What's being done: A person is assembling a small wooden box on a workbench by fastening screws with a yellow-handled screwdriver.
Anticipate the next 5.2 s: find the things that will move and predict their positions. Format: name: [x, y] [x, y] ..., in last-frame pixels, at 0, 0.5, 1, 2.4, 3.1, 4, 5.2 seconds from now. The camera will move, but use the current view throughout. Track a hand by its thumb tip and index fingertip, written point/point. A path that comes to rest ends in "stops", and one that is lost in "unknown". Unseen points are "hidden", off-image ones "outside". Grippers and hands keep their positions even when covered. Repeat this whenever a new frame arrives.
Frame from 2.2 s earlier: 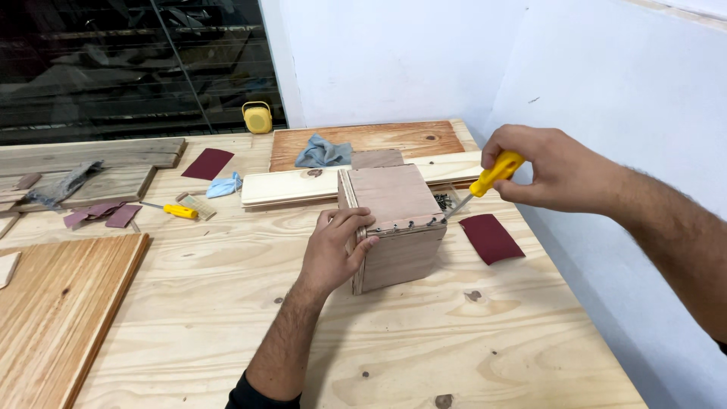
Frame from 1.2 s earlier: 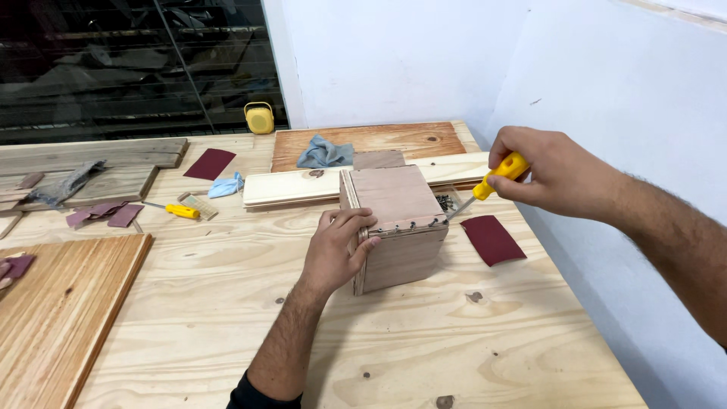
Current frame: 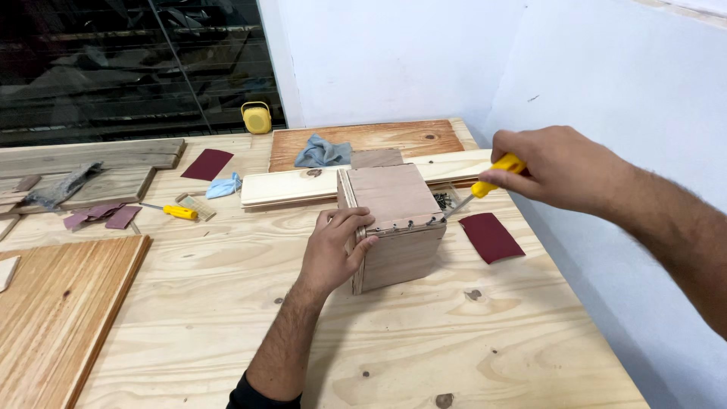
right hand: [485, 178]/[505, 169] [492, 185]/[499, 174] [495, 183]/[504, 174] [485, 175]/[472, 158] [478, 166]/[491, 163] [491, 171]/[487, 174] [476, 153]/[506, 155]

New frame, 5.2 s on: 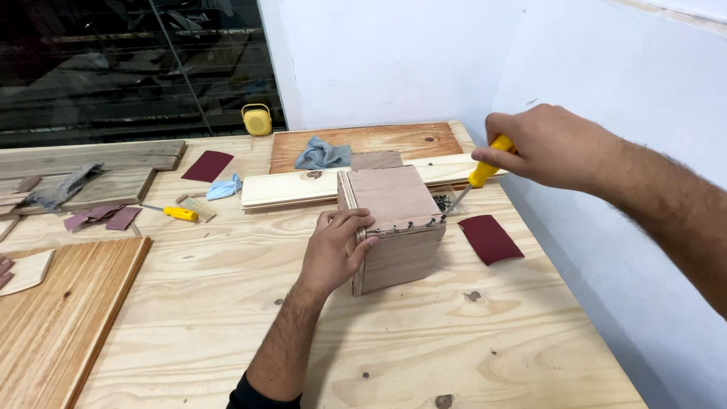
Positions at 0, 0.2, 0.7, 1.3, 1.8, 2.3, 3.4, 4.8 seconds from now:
right hand: [475, 155]/[505, 157] [486, 173]/[475, 169] [494, 165]/[470, 162] [468, 172]/[482, 139] [465, 180]/[465, 128] [480, 143]/[484, 129] [456, 162]/[496, 131] [485, 167]/[468, 162]

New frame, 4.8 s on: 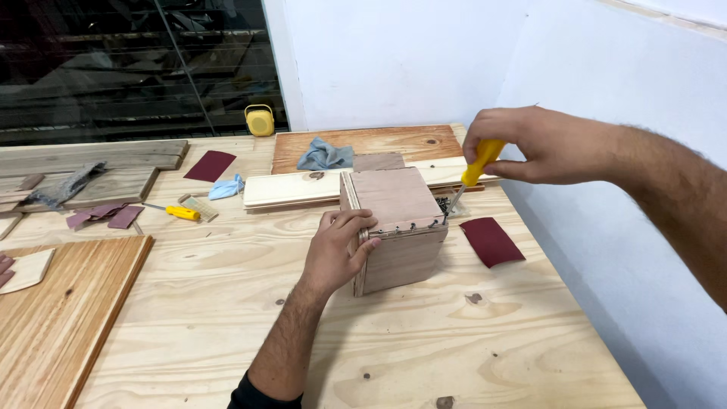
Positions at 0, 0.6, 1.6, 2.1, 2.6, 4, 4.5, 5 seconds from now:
yellow-handled screwdriver: [471, 174] [472, 170] [544, 153] [463, 280] stops
right hand: [488, 169]/[472, 164] [477, 176]/[473, 154] [547, 111]/[551, 85] [441, 264]/[445, 245] [439, 218]/[440, 210] [424, 222]/[429, 218] [432, 210]/[430, 204] [445, 184]/[459, 172]

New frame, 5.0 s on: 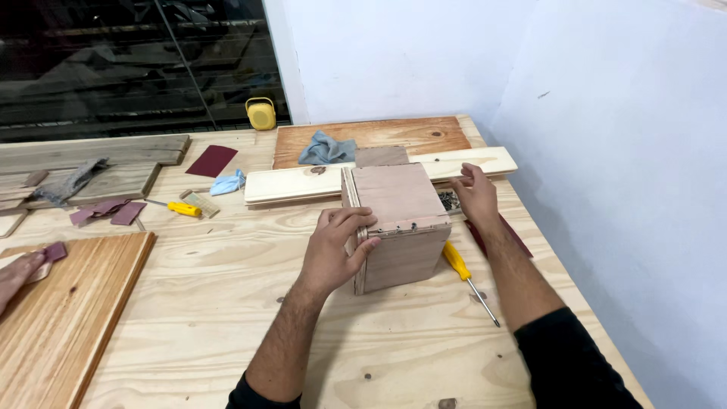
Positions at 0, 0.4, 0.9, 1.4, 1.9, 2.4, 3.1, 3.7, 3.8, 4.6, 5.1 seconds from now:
right hand: [449, 179]/[464, 167] [411, 235]/[416, 219] [422, 212]/[418, 208] [449, 191]/[463, 184] [387, 231]/[401, 226] [393, 231]/[389, 227] [396, 231]/[390, 230] [418, 208]/[411, 205] [443, 187]/[436, 178] [400, 209]/[400, 203] [377, 230]/[382, 227]

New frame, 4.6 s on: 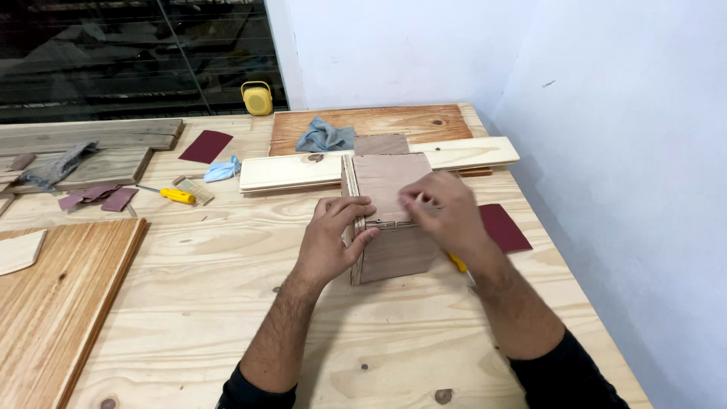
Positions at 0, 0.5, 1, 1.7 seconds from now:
right hand: [400, 198]/[401, 192] [377, 220]/[381, 216] stops

